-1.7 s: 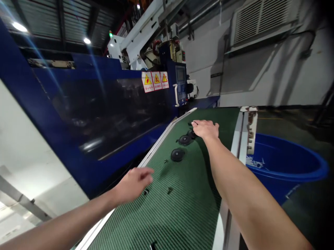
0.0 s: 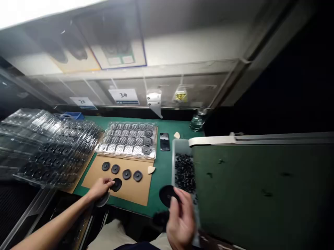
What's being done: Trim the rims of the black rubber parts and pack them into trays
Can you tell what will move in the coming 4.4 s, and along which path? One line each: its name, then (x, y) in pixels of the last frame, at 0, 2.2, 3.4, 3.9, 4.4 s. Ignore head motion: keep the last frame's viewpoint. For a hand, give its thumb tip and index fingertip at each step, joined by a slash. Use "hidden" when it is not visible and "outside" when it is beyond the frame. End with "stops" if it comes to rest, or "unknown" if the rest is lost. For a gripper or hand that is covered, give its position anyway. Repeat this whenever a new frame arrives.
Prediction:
black rubber disc: (102, 199) (97, 205) (72, 247) (84, 233) (84, 239)
black rubber disc: (116, 184) (107, 183) stops
black rubber disc: (168, 195) (120, 187) stops
black rubber disc: (173, 199) (134, 190) stops
left hand: (119, 178)/(113, 184) (97, 191)/(101, 193) outside/(87, 228) (82, 230)/(93, 218) (81, 236)/(92, 222)
right hand: (161, 197)/(160, 187) (166, 246)/(167, 248) (102, 220)/(110, 213) (132, 183)/(137, 177) unknown

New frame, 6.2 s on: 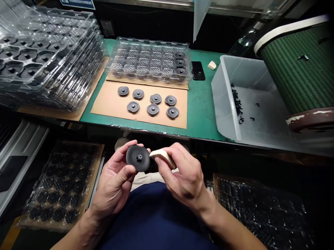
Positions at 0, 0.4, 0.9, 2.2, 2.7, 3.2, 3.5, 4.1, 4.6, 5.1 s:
black rubber disc: (138, 158) (137, 159) (139, 169) (141, 175) (138, 178) (137, 175) (136, 160) (136, 160) (136, 176) (136, 154)
cream sponge pad: (162, 157) (159, 162) (154, 160) (148, 167) (144, 171) (145, 167) (153, 158) (153, 156) (145, 165) (150, 164)
left hand: (134, 163)/(134, 143) (133, 161)/(134, 143) (129, 159)/(140, 150) (135, 161)/(146, 154) (133, 161)/(145, 157) (133, 162)/(145, 159) (129, 160)/(132, 145) (130, 160)/(134, 148) (132, 160)/(141, 160) (134, 162)/(130, 143)
right hand: (160, 160)/(158, 162) (158, 163)/(155, 162) (157, 167)/(152, 161) (154, 169)/(146, 165) (150, 170)/(142, 167) (149, 170)/(141, 167) (147, 161)/(148, 167) (144, 163)/(144, 165) (147, 166)/(139, 164) (144, 160)/(149, 168)

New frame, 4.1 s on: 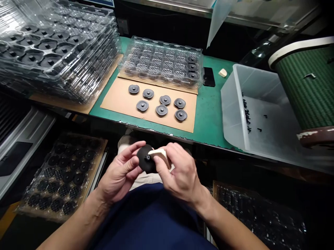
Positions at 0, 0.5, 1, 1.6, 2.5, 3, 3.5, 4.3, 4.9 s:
black rubber disc: (147, 158) (145, 174) (146, 152) (146, 163) (154, 158) (143, 165) (42, 188) (71, 172) hidden
cream sponge pad: (160, 156) (152, 164) (156, 163) (153, 155) (151, 171) (150, 178) (153, 174) (155, 168) (164, 170)
left hand: (141, 157)/(144, 146) (143, 157)/(151, 159) (145, 160)/(141, 140) (142, 166)/(144, 145) (159, 162)/(157, 145) (138, 153)/(142, 156) (49, 175)/(48, 178) (74, 161)/(72, 162) (139, 89)/(135, 84)
right hand: (155, 162)/(155, 164) (157, 165)/(149, 162) (154, 159)/(159, 167) (156, 157)/(153, 154) (163, 160)/(161, 171) (144, 167)/(152, 175) unknown

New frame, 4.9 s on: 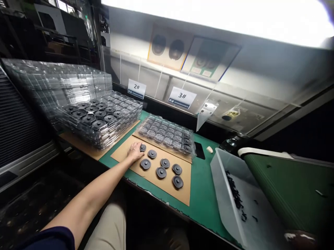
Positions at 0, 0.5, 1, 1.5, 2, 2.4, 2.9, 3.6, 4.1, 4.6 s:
black rubber disc: (142, 147) (147, 197) (145, 249) (148, 233) (145, 248) (144, 246) (144, 239) (144, 233) (143, 236) (142, 245)
cream sponge pad: outside outside outside (175, 238) (170, 244) (164, 244) outside outside (164, 246) (159, 240)
left hand: (146, 148)/(143, 143) (151, 203)/(154, 182) outside/(148, 223) (151, 238)/(149, 211) (145, 246)/(147, 217) (142, 231)/(147, 218) (143, 237)/(144, 213) (143, 230)/(144, 211) (143, 228)/(147, 213) (143, 230)/(147, 220)

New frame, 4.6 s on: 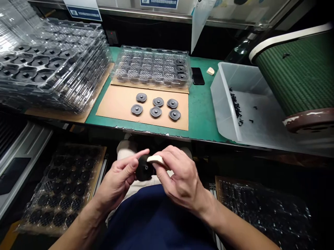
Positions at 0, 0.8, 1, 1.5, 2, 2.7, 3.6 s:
black rubber disc: (144, 168) (143, 170) (139, 155) (143, 180) (136, 158) (140, 164) (143, 168)
cream sponge pad: (157, 161) (147, 165) (150, 165) (144, 175) (148, 165) (164, 150) hidden
left hand: (138, 160)/(145, 152) (136, 160)/(143, 151) (136, 162)/(130, 144) (138, 160)/(149, 164) (138, 169)/(128, 146) (131, 164)/(135, 146) (151, 169)/(146, 155)
right hand: (157, 165)/(153, 167) (153, 167)/(148, 166) (149, 163)/(153, 171) (152, 171)/(144, 169) (147, 166)/(153, 173) (162, 154)/(156, 148) (151, 174)/(158, 186)

